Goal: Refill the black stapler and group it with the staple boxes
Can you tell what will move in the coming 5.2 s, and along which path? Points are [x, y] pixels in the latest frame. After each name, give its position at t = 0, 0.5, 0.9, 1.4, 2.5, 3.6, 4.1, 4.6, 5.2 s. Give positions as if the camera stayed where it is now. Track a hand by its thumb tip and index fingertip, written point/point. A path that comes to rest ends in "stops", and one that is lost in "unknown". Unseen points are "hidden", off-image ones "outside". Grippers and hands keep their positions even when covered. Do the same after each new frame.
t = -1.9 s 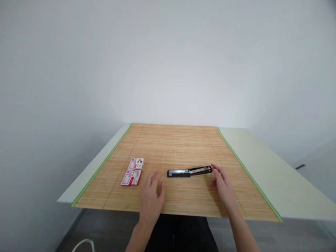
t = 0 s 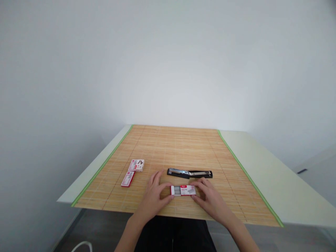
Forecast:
black stapler: [190, 174] [190, 174] [190, 174] [190, 174] [190, 174] [194, 182] stops
left hand: [172, 196]/[173, 188] [171, 195]/[172, 188] [171, 196]/[172, 187] [171, 196]/[172, 188] [172, 189]/[169, 179] [178, 189]/[177, 181] stops
right hand: [195, 195]/[191, 187] [180, 190]/[178, 191] [180, 189]/[178, 190] [193, 190]/[196, 192] [190, 196]/[186, 182] [180, 183]/[177, 182] [181, 183]/[178, 180] [181, 189]/[179, 186] [214, 184]/[212, 179]

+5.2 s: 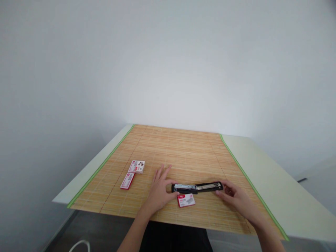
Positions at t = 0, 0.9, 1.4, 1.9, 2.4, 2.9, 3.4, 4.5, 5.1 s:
black stapler: [197, 188] [185, 186] [185, 186] [199, 184] [199, 185] [195, 186] [189, 186] stops
red and white sliding staple box: [186, 200] [186, 200] [186, 200] [187, 201] [172, 190] [180, 192] stops
left hand: [178, 194]/[178, 186] [178, 194]/[179, 185] [178, 191]/[177, 178] [184, 200]/[184, 178] [178, 192]/[174, 184] [180, 205]/[181, 183] [186, 208]/[186, 185] [170, 189]/[168, 168] [137, 173]/[137, 161]
right hand: [217, 191]/[216, 185] [188, 185]/[185, 179] [188, 188]/[185, 182] [203, 189]/[210, 195] [202, 191]/[208, 198] [199, 201]/[200, 191] [194, 201]/[194, 196] [196, 203]/[198, 194] [195, 203]/[194, 190]

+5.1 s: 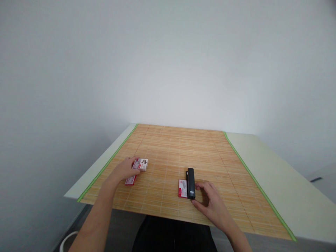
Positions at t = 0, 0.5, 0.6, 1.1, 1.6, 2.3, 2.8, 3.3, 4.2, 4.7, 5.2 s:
red-bordered staple box: [136, 165] [174, 178] [178, 182] [184, 188] [184, 189] [184, 189] hidden hidden hidden hidden hidden
red-bordered staple box: [131, 180] [131, 180] [131, 180] [131, 180] [131, 180] [139, 178] [183, 186] stops
small white box with black picture: [144, 165] [144, 165] [144, 165] [144, 165] [144, 165] [144, 165] [144, 165] [144, 165] [144, 164] [170, 166] [181, 172]
left hand: [141, 170]/[140, 159] [175, 187]/[176, 170] [181, 193]/[184, 177] [189, 202]/[188, 182] [185, 206]/[182, 171] [140, 184]/[139, 170] [181, 197]/[183, 179] [184, 198]/[184, 177] [142, 163]/[141, 162] [170, 163]/[170, 166] [182, 172]/[183, 173]
right hand: [197, 201]/[196, 188] [196, 201]/[195, 179] [195, 201]/[196, 179] [194, 200]/[191, 183] [194, 201]/[194, 180] [194, 200]/[194, 181] [194, 200]/[191, 182] [193, 200]/[189, 185] [191, 202]/[196, 177] [188, 200]/[193, 179] [189, 200]/[192, 179]

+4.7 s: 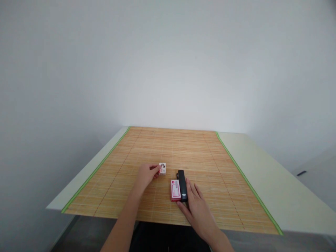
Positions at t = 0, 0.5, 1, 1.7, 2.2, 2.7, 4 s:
black stapler: [182, 185] [182, 185] [183, 185] [204, 184] [228, 185] stops
red-bordered staple box: [175, 189] [175, 189] [176, 189] [198, 188] [222, 188] stops
small white box with black picture: [162, 169] [174, 174] [174, 174] [193, 173] [214, 174] stops
left hand: [162, 166]/[162, 168] [174, 174]/[175, 175] [170, 185]/[169, 179] [197, 187]/[196, 176] [219, 190]/[219, 176] [216, 196]/[213, 172] [194, 188]/[195, 173]
right hand: [181, 202]/[185, 180] [181, 202]/[184, 180] [182, 203]/[185, 182] [203, 200]/[203, 182] [228, 200]/[225, 186] [227, 200]/[225, 185] [233, 198]/[231, 183]

